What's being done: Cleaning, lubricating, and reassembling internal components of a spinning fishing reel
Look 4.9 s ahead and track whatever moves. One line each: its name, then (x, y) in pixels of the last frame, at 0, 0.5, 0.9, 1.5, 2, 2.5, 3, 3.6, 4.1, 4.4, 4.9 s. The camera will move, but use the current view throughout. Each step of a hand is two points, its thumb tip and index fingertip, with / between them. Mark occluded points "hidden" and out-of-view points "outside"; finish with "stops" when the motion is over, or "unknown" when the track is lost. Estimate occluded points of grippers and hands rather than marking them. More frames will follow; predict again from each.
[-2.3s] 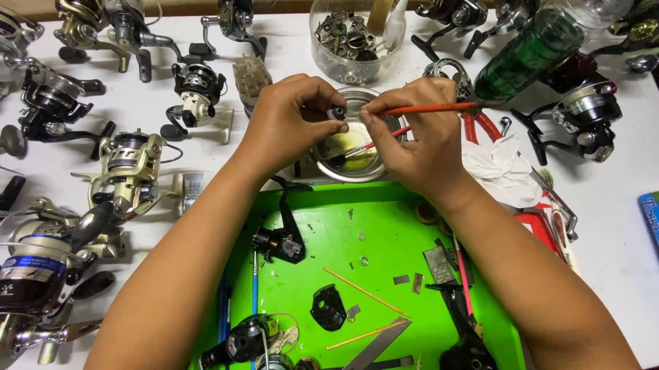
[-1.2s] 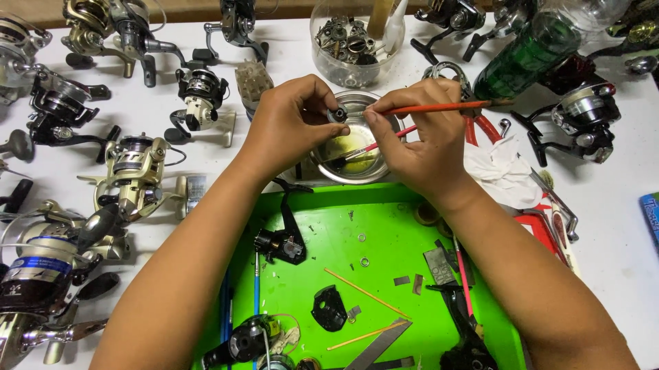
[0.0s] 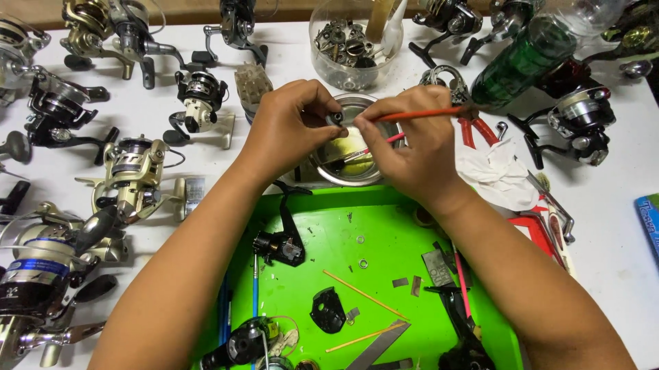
orange-red handled paintbrush: (410, 115) (427, 107) (426, 109) (409, 115) (421, 105) (441, 100) (412, 117) (411, 118) (411, 115) (420, 108) (378, 106)
left hand: (344, 131)/(336, 113) (347, 131)/(335, 113) (347, 131)/(337, 110) (344, 131)/(336, 115) (348, 132)/(335, 115) (347, 132)/(341, 109) (344, 131)/(336, 113) (346, 132)/(336, 113) (341, 130)/(336, 109) (340, 130)/(337, 109) (339, 125)/(332, 101)
right hand: (360, 115)/(370, 116) (370, 110)/(378, 112) (368, 111)/(377, 115) (357, 118)/(367, 119) (365, 110)/(375, 114) (379, 104)/(389, 108) (360, 116)/(370, 120) (359, 118)/(369, 119) (360, 114)/(368, 118) (360, 114)/(370, 116) (366, 129)/(367, 125)

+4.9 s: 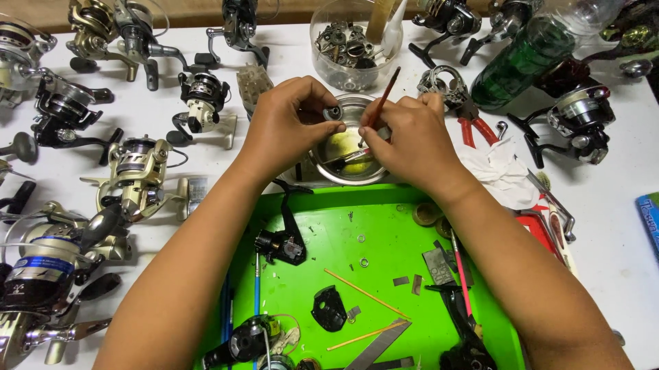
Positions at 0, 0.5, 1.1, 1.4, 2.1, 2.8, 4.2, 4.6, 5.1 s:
orange-red handled paintbrush: (378, 107) (376, 107) (424, 102) (416, 109) (408, 119) (412, 114) (359, 124) (356, 128) (416, 105)
right hand: (367, 129)/(367, 125) (362, 130)/(363, 127) (366, 108)/(373, 104) (359, 115)/(366, 111) (355, 120)/(362, 119) (359, 116)/(367, 116) (335, 144)/(338, 137) (335, 146)/(338, 141) (361, 114)/(369, 109)

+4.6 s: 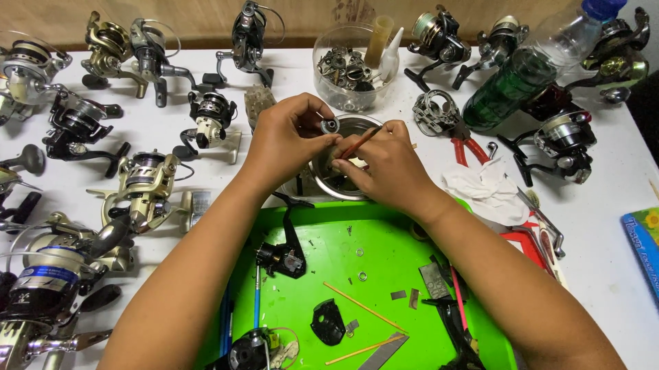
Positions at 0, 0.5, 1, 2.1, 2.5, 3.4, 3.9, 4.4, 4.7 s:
small round metal reel gear: (331, 125) (330, 124) (336, 136) (336, 138) (336, 139) (336, 131) stops
orange-red handled paintbrush: (355, 146) (412, 126) (413, 138) (411, 138) (412, 138) (413, 141) (419, 131) (423, 114) (422, 119)
left hand: (337, 139)/(327, 116) (338, 138)/(332, 112) (339, 148)/(339, 127) (337, 152)/(338, 132) (338, 151)/(339, 131) (343, 145)/(334, 110) (342, 147)/(334, 109) (339, 149)/(340, 110) (338, 150)/(341, 111)
right hand: (336, 163)/(338, 157) (361, 133)/(369, 129) (356, 134)/(363, 133) (355, 135)/(361, 136) (357, 137)/(363, 139) (358, 134)/(364, 138) (363, 125)/(371, 127) (366, 122)/(374, 120) (367, 122)/(375, 122)

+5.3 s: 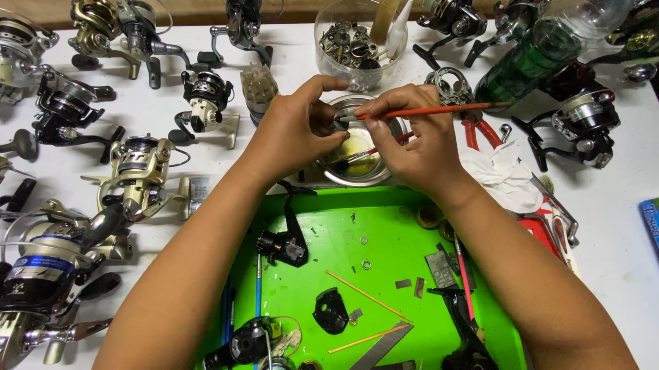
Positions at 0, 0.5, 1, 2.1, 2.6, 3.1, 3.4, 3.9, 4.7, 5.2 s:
orange-red handled paintbrush: (422, 111) (417, 95) (380, 107) (416, 107) (435, 102) (431, 107) (417, 113) (425, 109) (424, 107) (428, 104)
left hand: (342, 140)/(347, 88) (337, 135)/(340, 83) (339, 136)/(342, 111) (339, 135)/(344, 109) (344, 133)/(348, 105) (342, 134)/(348, 106) (342, 135)/(348, 101) (344, 135)/(345, 111) (338, 127)/(345, 106) (335, 127)/(347, 100)
right hand: (370, 119)/(373, 116) (378, 108)/(381, 105) (364, 130)/(365, 126) (361, 114)/(372, 112) (374, 105)/(385, 103) (370, 107)/(381, 107) (361, 115)/(370, 113) (366, 113)/(373, 110) stops

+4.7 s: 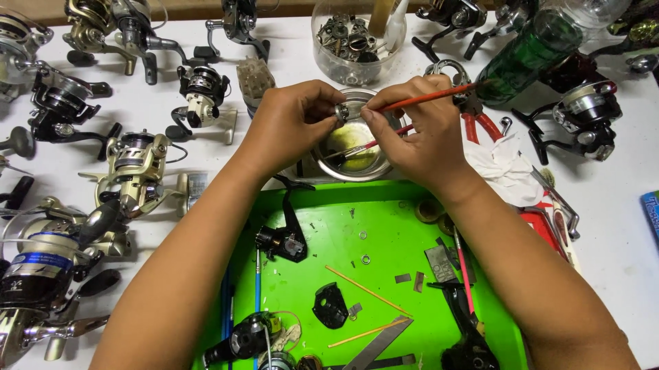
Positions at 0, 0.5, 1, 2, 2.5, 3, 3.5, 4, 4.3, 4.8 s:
orange-red handled paintbrush: (422, 99) (425, 95) (430, 86) (412, 109) (412, 96) (423, 91) (424, 97) (376, 104) (370, 120) (382, 110)
left hand: (335, 121)/(342, 99) (333, 121)/(344, 93) (330, 124)/(342, 89) (335, 128)/(344, 81) (332, 128)/(344, 77) (329, 124)/(343, 83) (331, 123)/(341, 82) (330, 116)/(339, 94) stops
right hand: (362, 107)/(369, 106) (364, 102)/(372, 103) (378, 93)/(384, 93) (359, 108)/(363, 106) (363, 102)/(371, 101) (368, 110)/(374, 109) (367, 112)/(376, 111) (362, 123)/(362, 117) (347, 141)/(347, 133) (347, 131)/(350, 125)

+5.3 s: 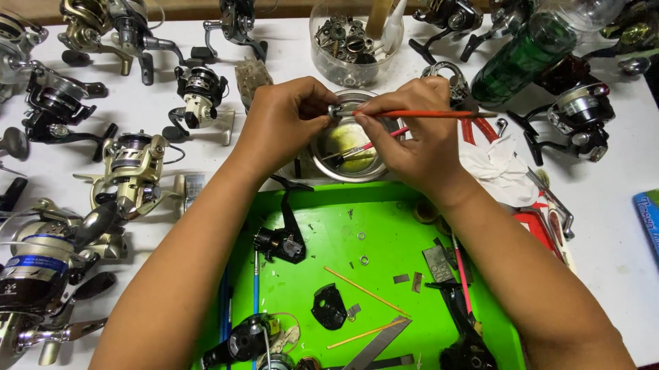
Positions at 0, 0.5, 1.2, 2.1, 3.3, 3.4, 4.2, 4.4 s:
small round metal reel gear: (335, 111) (335, 112) (334, 117) (337, 117) (339, 113) (340, 117) (347, 126) (346, 127)
orange-red handled paintbrush: (414, 114) (411, 115) (419, 116) (426, 106) (376, 117) (377, 117) (369, 134) (369, 134)
left hand: (329, 121)/(335, 101) (327, 120)/(336, 99) (330, 122)/(335, 102) (335, 122)/(338, 104) (332, 121)/(348, 94) (336, 126)/(341, 107) (339, 132)/(348, 117) (336, 133)/(345, 117)
right hand: (356, 113)/(362, 110) (362, 110)/(364, 114) (363, 114)/(370, 114) (365, 106)/(374, 106) (406, 65)/(431, 31) (408, 74)/(417, 46) (355, 136)/(358, 122) (356, 137)/(357, 124)

